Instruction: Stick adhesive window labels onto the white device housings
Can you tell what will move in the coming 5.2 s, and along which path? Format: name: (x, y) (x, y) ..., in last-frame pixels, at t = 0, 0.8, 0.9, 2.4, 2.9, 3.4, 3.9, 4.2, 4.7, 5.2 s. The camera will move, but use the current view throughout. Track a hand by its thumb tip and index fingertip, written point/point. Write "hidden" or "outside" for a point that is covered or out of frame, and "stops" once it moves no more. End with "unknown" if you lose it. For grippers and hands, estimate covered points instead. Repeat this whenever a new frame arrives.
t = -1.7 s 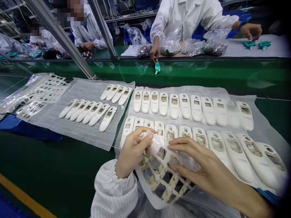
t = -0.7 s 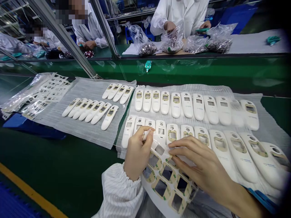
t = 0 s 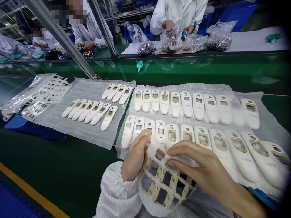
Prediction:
label backing sheet: (165, 177) (160, 176) (161, 182) (172, 186) (167, 180) (169, 188) (172, 194) (176, 194) stops
white device housing: (161, 133) (161, 133) (161, 133) (161, 133) (158, 134) (167, 143) (177, 151) (181, 150) stops
yellowish adhesive window label: hidden hidden hidden (162, 113) (162, 117) (171, 133) (182, 147) stops
left hand: (151, 132)/(150, 144) (142, 135)/(143, 138) (143, 142)/(146, 145) (161, 153)/(161, 157) (152, 153)/(156, 155) (174, 157)/(169, 147) (185, 161)/(185, 165) (188, 161)/(184, 169) (191, 161)/(187, 170) (190, 162)/(187, 168)

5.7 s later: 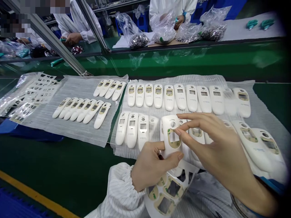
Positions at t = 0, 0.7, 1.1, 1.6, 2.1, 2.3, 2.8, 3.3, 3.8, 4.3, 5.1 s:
label backing sheet: (170, 191) (171, 192) (150, 189) (145, 191) (153, 167) (157, 163) (157, 170) (155, 172) (155, 175) (158, 179) (155, 179)
white device housing: (173, 141) (175, 145) (159, 134) (154, 131) (147, 131) stops
yellowish adhesive window label: (174, 138) (177, 142) (160, 127) (154, 124) stops
left hand: (182, 152)/(180, 162) (184, 158)/(177, 168) (155, 162)/(154, 156) (141, 159)/(140, 159) (143, 138)/(140, 122) (144, 141)/(141, 130) (153, 145)/(157, 142) (151, 139)/(153, 148) (154, 144)/(152, 151) (156, 148)/(155, 152) (151, 149)/(151, 153)
right hand: (180, 132)/(183, 134) (178, 134)/(171, 126) (157, 124)/(155, 118) (154, 122)/(154, 113) (157, 148)/(158, 152) (165, 147)/(165, 144) (159, 145)/(154, 141) (159, 149)/(152, 147) (157, 151)/(151, 150) (158, 153)/(157, 153) (155, 157)/(152, 157)

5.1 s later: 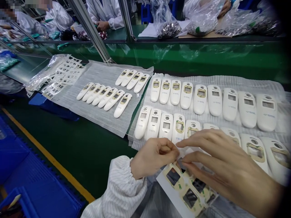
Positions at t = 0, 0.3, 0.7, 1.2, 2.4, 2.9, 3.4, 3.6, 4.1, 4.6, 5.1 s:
label backing sheet: (186, 188) (180, 178) (183, 177) (183, 174) (184, 176) (184, 177) (184, 177) (184, 177) (184, 177) (185, 179) (184, 181)
left hand: (180, 153)/(178, 157) (164, 152)/(163, 157) (164, 156)/(166, 160) (163, 154)/(165, 158) (163, 155)/(164, 159) (164, 154)/(164, 159) (164, 154)/(164, 159) (164, 154)/(164, 159) (163, 154)/(164, 160) (162, 154)/(164, 160) (162, 153)/(164, 158)

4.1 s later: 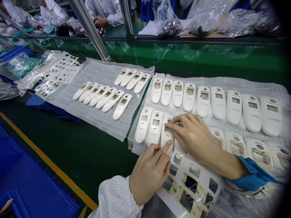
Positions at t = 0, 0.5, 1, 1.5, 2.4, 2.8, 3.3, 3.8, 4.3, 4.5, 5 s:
label backing sheet: (189, 187) (190, 188) (189, 192) (190, 193) (189, 195) (183, 193) (177, 192) (174, 188) (173, 185) (170, 177) (168, 170)
yellowish adhesive window label: hidden hidden hidden hidden hidden hidden hidden hidden (163, 132) (156, 123) (155, 123)
left hand: (165, 160)/(167, 167) (165, 160)/(167, 166) (166, 160)/(168, 165) (172, 145)/(166, 150) (188, 159)/(175, 162) (177, 155)/(168, 165) (169, 153)/(160, 166) (167, 154)/(159, 166) (157, 153)/(154, 159) (157, 151)/(155, 154) (157, 150)/(154, 155)
right hand: (175, 129)/(168, 125) (181, 133)/(173, 130) (181, 135)/(173, 127) (191, 176)/(191, 151) (185, 165)/(184, 171) (184, 169)/(179, 164) (178, 168)/(174, 165) (175, 163)/(170, 163) (168, 127)/(171, 132) (157, 114)/(165, 122) (156, 114)/(163, 122)

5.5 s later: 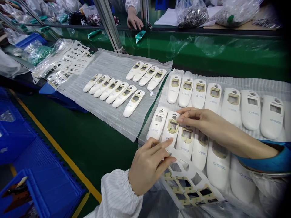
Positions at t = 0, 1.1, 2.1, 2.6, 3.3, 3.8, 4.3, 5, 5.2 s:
label backing sheet: (187, 183) (189, 184) (191, 183) (189, 183) (190, 185) (190, 186) (190, 187) (189, 202) (196, 215)
left hand: (174, 158)/(169, 162) (171, 157)/(169, 160) (172, 159)/(169, 161) (172, 157)/(168, 161) (171, 158)/(168, 163) (172, 159)/(169, 163) (172, 159)/(168, 163) (179, 160)/(167, 171) (186, 156)/(170, 167)
right hand: (175, 118)/(184, 128) (176, 118)/(182, 126) (177, 119)/(178, 123) (185, 129)/(178, 122) (184, 128)/(175, 123) (184, 131)/(173, 133) (190, 129)/(175, 129) (196, 189)/(184, 161) (187, 200)/(182, 171)

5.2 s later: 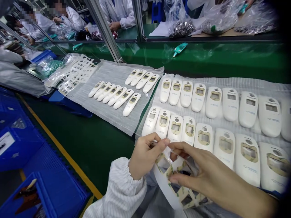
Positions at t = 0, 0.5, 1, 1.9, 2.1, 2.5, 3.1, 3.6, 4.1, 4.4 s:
label backing sheet: (175, 182) (186, 182) (190, 181) (170, 170) (165, 162) (159, 155) (159, 152) stops
left hand: (169, 139)/(158, 151) (176, 148)/(171, 140) (178, 146)/(173, 136) (144, 138)/(148, 130) (148, 137)/(153, 134) (152, 138)/(155, 135) (153, 136)/(155, 134) stops
right hand: (170, 174)/(168, 154) (186, 162)/(184, 148) (185, 157)/(184, 160) (159, 109)/(163, 117) (152, 107)/(156, 115) (152, 108)/(156, 115) stops

